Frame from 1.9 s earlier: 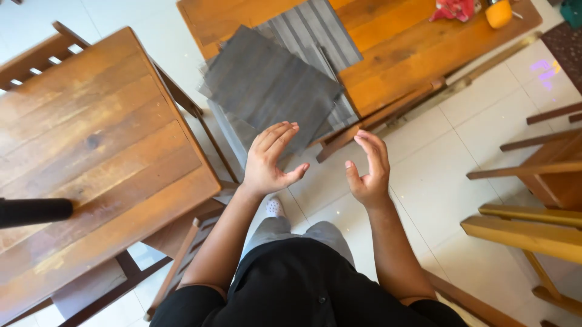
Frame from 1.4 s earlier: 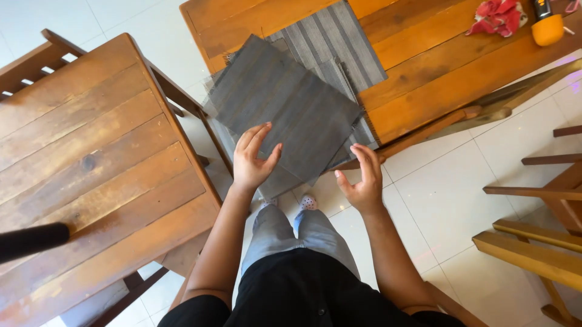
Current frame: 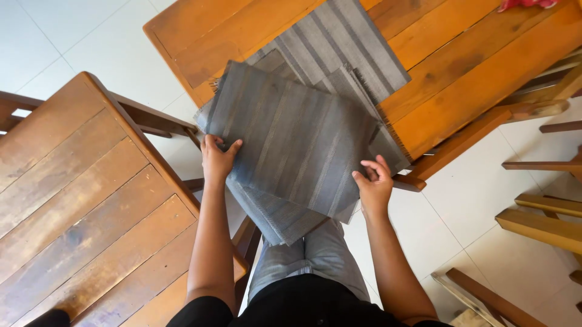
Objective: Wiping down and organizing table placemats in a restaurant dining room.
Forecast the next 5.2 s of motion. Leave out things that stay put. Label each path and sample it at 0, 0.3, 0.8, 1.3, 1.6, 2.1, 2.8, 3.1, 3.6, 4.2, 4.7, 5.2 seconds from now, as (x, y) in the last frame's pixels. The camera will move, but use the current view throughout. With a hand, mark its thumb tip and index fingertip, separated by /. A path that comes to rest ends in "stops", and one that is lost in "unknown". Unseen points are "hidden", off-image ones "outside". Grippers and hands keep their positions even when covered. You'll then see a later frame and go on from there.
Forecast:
gray striped placemat: (291, 141) (288, 152) (325, 164) (487, 263) outside outside outside outside outside outside stops
left hand: (241, 143)/(218, 140) (228, 143)/(202, 134) (243, 144)/(245, 134) (394, 188)/(402, 171) (492, 253)/(509, 241) outside outside outside outside outside outside outside
right hand: (355, 173)/(363, 162) (357, 181)/(360, 172) (398, 206)/(399, 187) outside outside outside outside outside outside outside outside outside

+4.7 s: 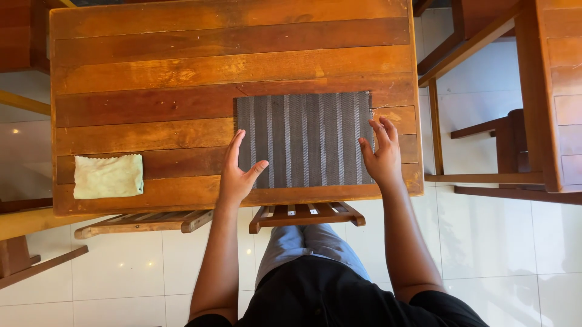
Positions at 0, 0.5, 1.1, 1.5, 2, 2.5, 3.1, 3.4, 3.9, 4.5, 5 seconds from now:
left hand: (268, 162)/(243, 132) (252, 193)/(217, 159) outside outside outside outside outside outside outside outside outside
right hand: (362, 140)/(372, 121) (316, 158)/(322, 132) (148, 287)/(118, 276) outside outside outside outside outside outside outside outside

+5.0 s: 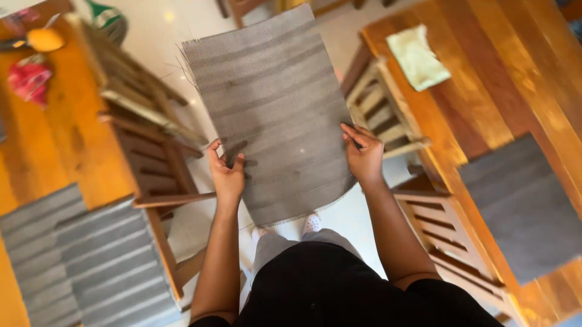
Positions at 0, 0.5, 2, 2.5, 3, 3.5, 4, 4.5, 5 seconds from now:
gray striped placemat: (271, 118) (426, 118) outside outside (557, 199) (528, 208) (519, 210) (531, 217) (515, 211)
left hand: (241, 154)/(223, 140) (373, 125)/(370, 101) (524, 175)/(534, 160) (535, 190)/(555, 156) (548, 187)/(552, 178) (526, 172)/(539, 164) (521, 170)/(543, 146) (505, 153)/(503, 148) (466, 163)/(463, 156)
right hand: (345, 135)/(344, 124) (474, 183)/(482, 175) outside outside (533, 254)/(559, 269) (495, 243)/(512, 265) (488, 249)/(500, 263) (560, 277)/(565, 276) (576, 263)/(579, 257)

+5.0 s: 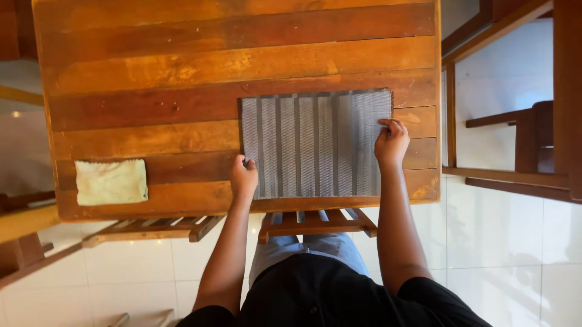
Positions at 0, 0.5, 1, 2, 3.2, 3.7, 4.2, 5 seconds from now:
left hand: (252, 160)/(245, 158) (277, 178)/(258, 153) (183, 275)/(135, 256) outside outside outside outside outside
right hand: (386, 128)/(382, 122) (318, 161)/(323, 136) (186, 247)/(171, 215) outside outside outside outside outside

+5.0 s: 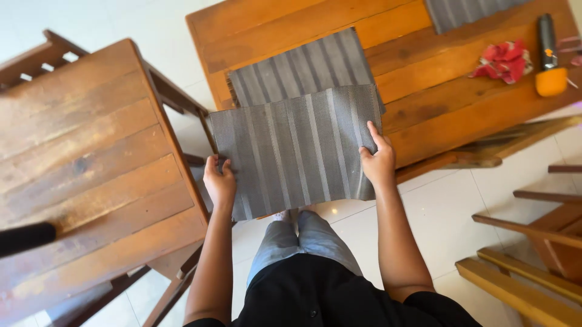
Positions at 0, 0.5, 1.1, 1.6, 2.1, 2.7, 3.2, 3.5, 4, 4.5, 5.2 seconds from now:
gray striped placemat: (296, 152) (345, 190) outside outside outside outside outside outside outside outside hidden
left hand: (227, 160)/(219, 157) (282, 140)/(281, 135) (428, 268)/(430, 265) outside outside outside outside outside outside outside outside/(384, 314)
right hand: (361, 147)/(370, 122) (424, 235)/(443, 229) outside outside outside outside outside outside outside outside outside

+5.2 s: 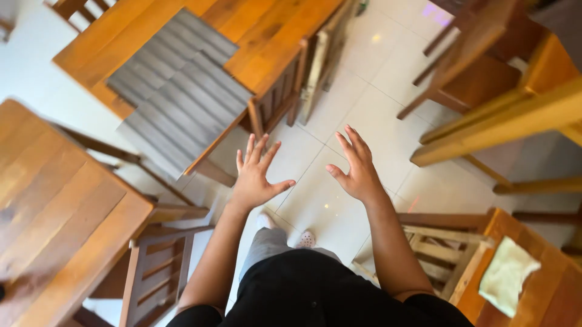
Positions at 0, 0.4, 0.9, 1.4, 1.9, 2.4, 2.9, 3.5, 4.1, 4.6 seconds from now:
gray striped placemat: (186, 114) (186, 114) (186, 114) (186, 114) (193, 118) (198, 122) (183, 111) (212, 94) (320, 155) (388, 296)
left hand: (295, 185)/(279, 144) (216, 150)/(184, 123) (167, 125)/(128, 111) (164, 142)/(145, 141) (160, 148)/(135, 146) (159, 150)/(142, 153) (135, 142)/(131, 145) (140, 94)/(140, 94) (274, 98)/(271, 98) (382, 204)/(379, 202)
right hand: (327, 166)/(338, 134) (243, 125)/(243, 92) (210, 82)/(208, 55) (225, 95)/(221, 67) (237, 94)/(236, 83) (234, 90)/(243, 90) (227, 73)/(231, 70) (288, 74)/(293, 81) (390, 205)/(388, 209) outside

